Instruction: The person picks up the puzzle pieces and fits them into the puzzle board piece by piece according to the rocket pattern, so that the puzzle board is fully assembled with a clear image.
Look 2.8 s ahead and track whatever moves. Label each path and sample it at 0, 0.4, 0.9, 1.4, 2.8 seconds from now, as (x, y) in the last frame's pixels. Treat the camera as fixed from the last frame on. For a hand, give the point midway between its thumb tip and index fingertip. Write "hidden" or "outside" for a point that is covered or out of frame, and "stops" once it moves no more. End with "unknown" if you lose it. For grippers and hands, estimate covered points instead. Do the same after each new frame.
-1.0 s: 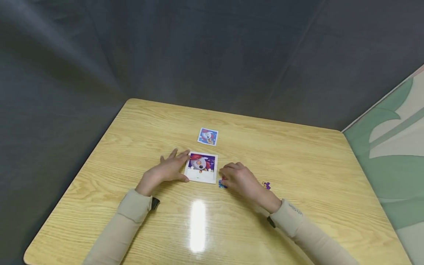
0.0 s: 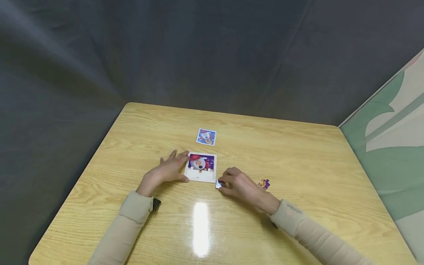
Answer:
blue puzzle piece: (220, 184) (191, 174) (191, 173) (191, 173) hidden
right hand: (222, 185) (197, 176) stops

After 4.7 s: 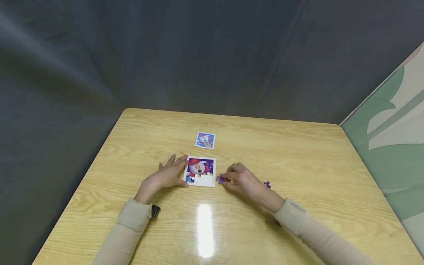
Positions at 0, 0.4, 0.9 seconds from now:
purple and red-orange puzzle piece: (223, 180) (199, 179) hidden
right hand: (227, 181) (203, 181) unknown

